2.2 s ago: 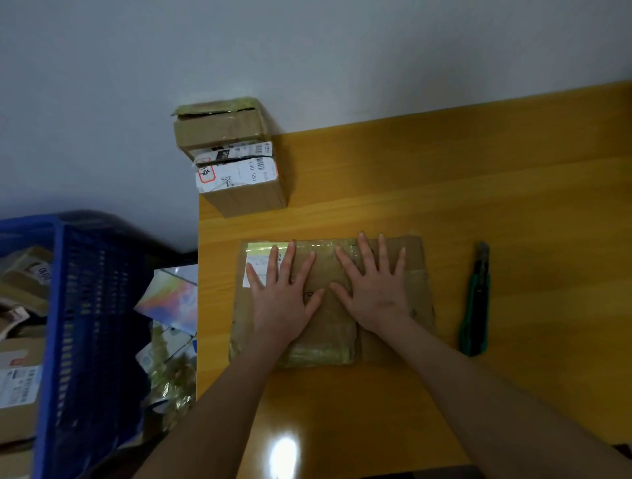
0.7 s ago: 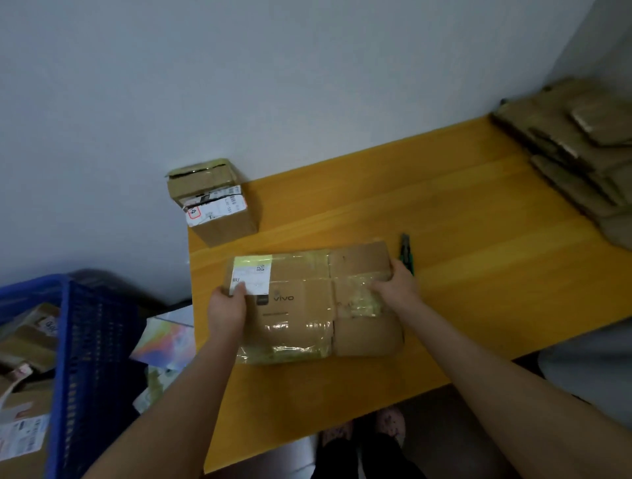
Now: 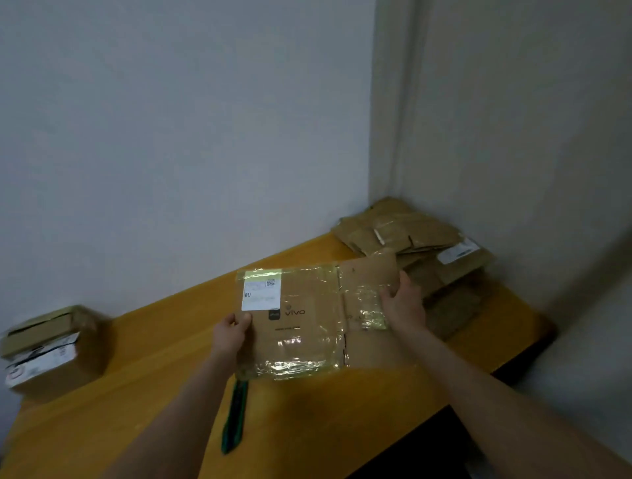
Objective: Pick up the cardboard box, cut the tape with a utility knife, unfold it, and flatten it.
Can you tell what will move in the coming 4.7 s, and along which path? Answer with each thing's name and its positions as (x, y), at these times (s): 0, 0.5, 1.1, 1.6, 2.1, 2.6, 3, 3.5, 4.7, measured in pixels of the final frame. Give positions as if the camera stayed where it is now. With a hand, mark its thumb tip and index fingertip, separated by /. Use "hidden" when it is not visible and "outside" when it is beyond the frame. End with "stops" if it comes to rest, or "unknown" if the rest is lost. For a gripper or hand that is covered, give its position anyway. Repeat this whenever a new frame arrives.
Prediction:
flattened vivo cardboard box with yellow tape: (324, 316) (372, 233) (395, 233) (396, 226) stops
small cardboard box with white shipping label: (51, 369) (51, 369) (51, 369) (51, 369) (51, 369) (51, 369) (58, 362) (78, 367) (121, 393)
left hand: (249, 315)/(248, 320) (328, 230)/(326, 233) (370, 233)/(353, 223) (302, 311)/(284, 284) (137, 422)/(126, 389) (53, 411)/(45, 386) (27, 386)/outside (38, 363)/(37, 356) (116, 418)/(102, 364)
right hand: (383, 287)/(402, 269) (409, 233)/(420, 212) (412, 249)/(412, 225) (344, 283)/(334, 261) (179, 381)/(171, 349) (91, 389)/(104, 360) (62, 377)/(97, 344) (85, 351)/(101, 348) (176, 390)/(194, 373)

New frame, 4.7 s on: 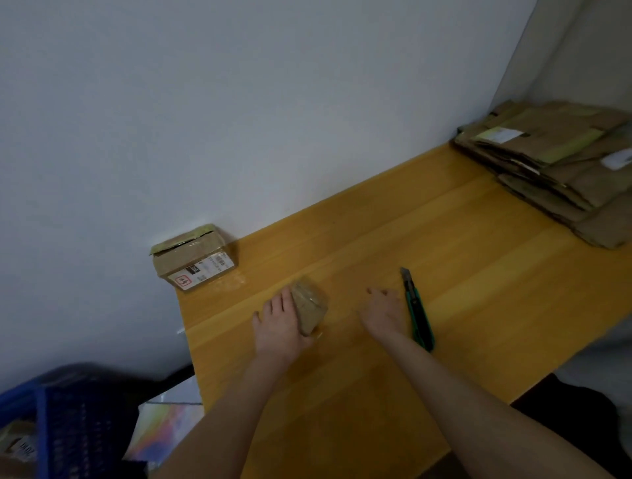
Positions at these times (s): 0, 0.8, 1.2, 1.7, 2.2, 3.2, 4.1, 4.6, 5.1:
small cardboard box with white shipping label: (299, 309) (276, 316) (263, 322) (273, 316) (273, 316) (273, 316) (283, 331) (283, 327) (279, 281)
green and black utility knife: (417, 310) (354, 309) (330, 318) (329, 309) (324, 301) (325, 318) (341, 321) (315, 308) (328, 271)
left hand: (315, 331)/(282, 281) (282, 333)/(267, 284) (276, 341)/(256, 294) (275, 337)/(264, 286) (276, 339)/(264, 288) (276, 339)/(264, 288) (288, 327)/(263, 306) (273, 323)/(266, 319) (270, 283)/(264, 288)
right hand: (364, 303)/(370, 288) (362, 327)/(366, 316) (323, 314)/(327, 311) (331, 320)/(328, 298) (329, 308)/(320, 290) (328, 324)/(320, 299) (329, 319)/(335, 317) (303, 310)/(315, 305) (311, 269)/(320, 266)

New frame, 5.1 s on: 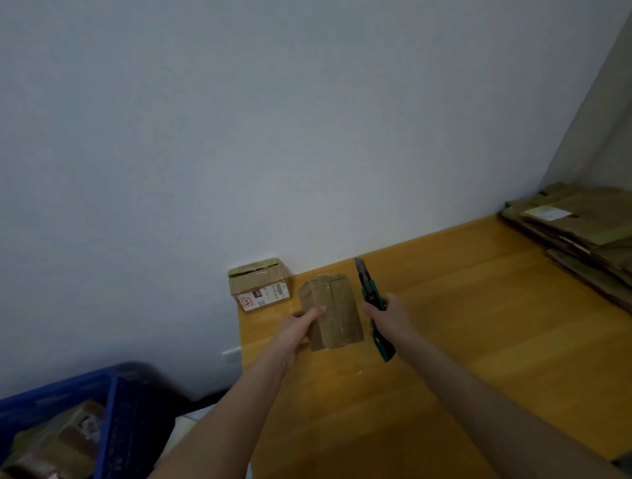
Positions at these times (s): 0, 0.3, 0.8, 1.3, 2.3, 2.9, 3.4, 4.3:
small cardboard box with white shipping label: (332, 312) (330, 307) (332, 310) (335, 300) (345, 313) (345, 325) (336, 331) (339, 354)
green and black utility knife: (375, 309) (375, 315) (366, 313) (363, 316) (372, 335) (382, 325) (373, 327) (389, 358)
left hand: (327, 309)/(319, 315) (332, 303)/(317, 307) (339, 305)/(324, 312) (343, 294)/(327, 302) (316, 331)/(301, 334) (331, 312)/(315, 300) (337, 356)/(335, 299) (336, 372)/(335, 322)
right hand: (363, 304)/(370, 303) (368, 312)/(369, 300) (365, 315)/(360, 287) (365, 319)/(362, 304) (368, 326)/(372, 332) (381, 318)/(382, 323) (371, 320)/(374, 325) (387, 363)/(386, 342)

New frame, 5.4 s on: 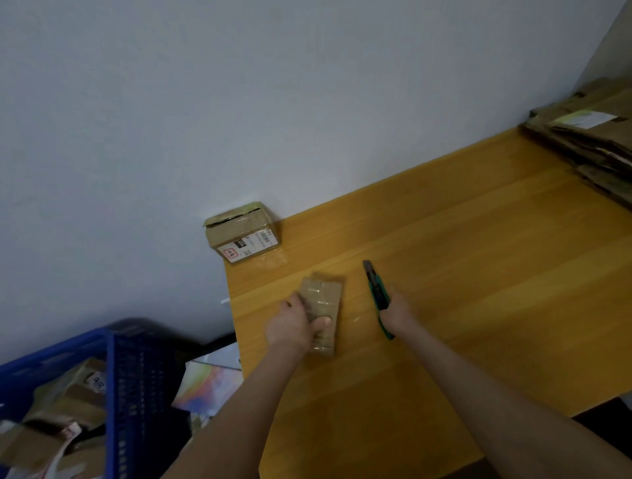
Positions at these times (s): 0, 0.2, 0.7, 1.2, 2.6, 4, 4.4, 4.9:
small cardboard box with white shipping label: (319, 315) (319, 317) (325, 317) (325, 318) (344, 201) (339, 221) (355, 243) (343, 230)
left hand: (328, 316)/(296, 292) (321, 313)/(290, 286) (326, 315)/(292, 284) (307, 308)/(306, 314) (307, 207)/(310, 217) (297, 207)/(307, 225) (332, 218)/(327, 248) (300, 201)/(307, 205)
right hand: (380, 308)/(388, 287) (340, 304)/(355, 296) (334, 315)/(345, 326) (332, 312)/(341, 325) (367, 196)/(370, 216) (374, 214)/(367, 216) (362, 233)/(383, 166) (383, 196)/(381, 225)

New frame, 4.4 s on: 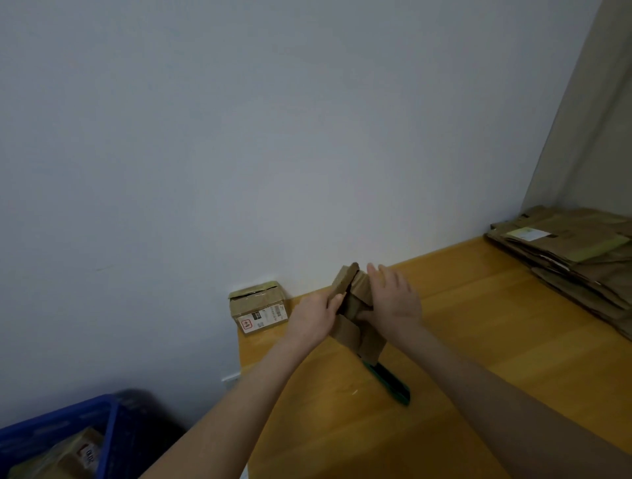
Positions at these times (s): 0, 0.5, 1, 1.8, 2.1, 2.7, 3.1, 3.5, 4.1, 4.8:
small cardboard box with white shipping label: (355, 311) (347, 301) (336, 297) (335, 293) (322, 309) (340, 306) (343, 303) (347, 290) (349, 303) (327, 318)
left hand: (340, 291)/(335, 313) (318, 277)/(322, 281) (313, 302)/(303, 293) (306, 280)/(313, 289) (323, 312)/(301, 267) (330, 338)/(315, 277) (333, 335)/(318, 270) (336, 299)/(310, 284) (311, 312)/(321, 313) (311, 309)/(312, 317)
right hand: (360, 305)/(375, 258) (375, 278)/(374, 299) (372, 291)/(372, 309) (376, 306)/(366, 300) (396, 309)/(384, 293) (363, 321)/(371, 297) (370, 306)/(366, 300) (382, 288)/(378, 298) (387, 298)/(382, 308) (375, 339)/(366, 312)

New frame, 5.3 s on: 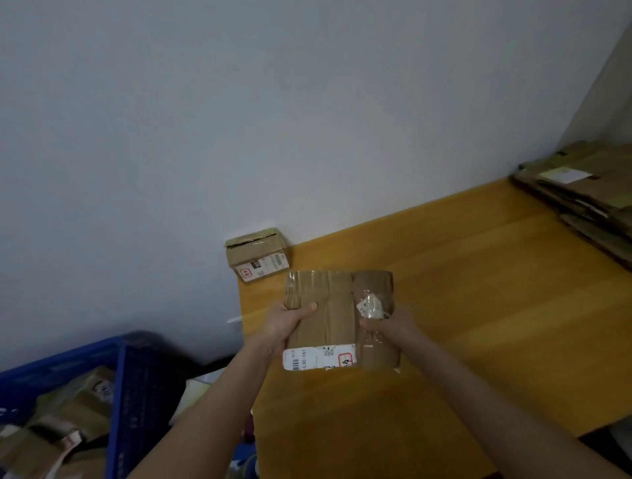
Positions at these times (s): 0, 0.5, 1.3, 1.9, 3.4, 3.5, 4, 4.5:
small cardboard box with white shipping label: (340, 320) (324, 350) (338, 335) (338, 342) (367, 309) (393, 295) (591, 220) outside
left hand: (319, 309)/(317, 306) (305, 335)/(289, 335) (333, 338)/(325, 317) (332, 344)/(322, 321) (335, 284)/(332, 293) (356, 268)/(358, 281) (548, 226)/(539, 229) outside
right hand: (359, 326)/(368, 309) (358, 348)/(363, 318) (337, 329)/(335, 306) (338, 330)/(340, 312) (390, 310)/(413, 289) (419, 295)/(432, 280) outside outside

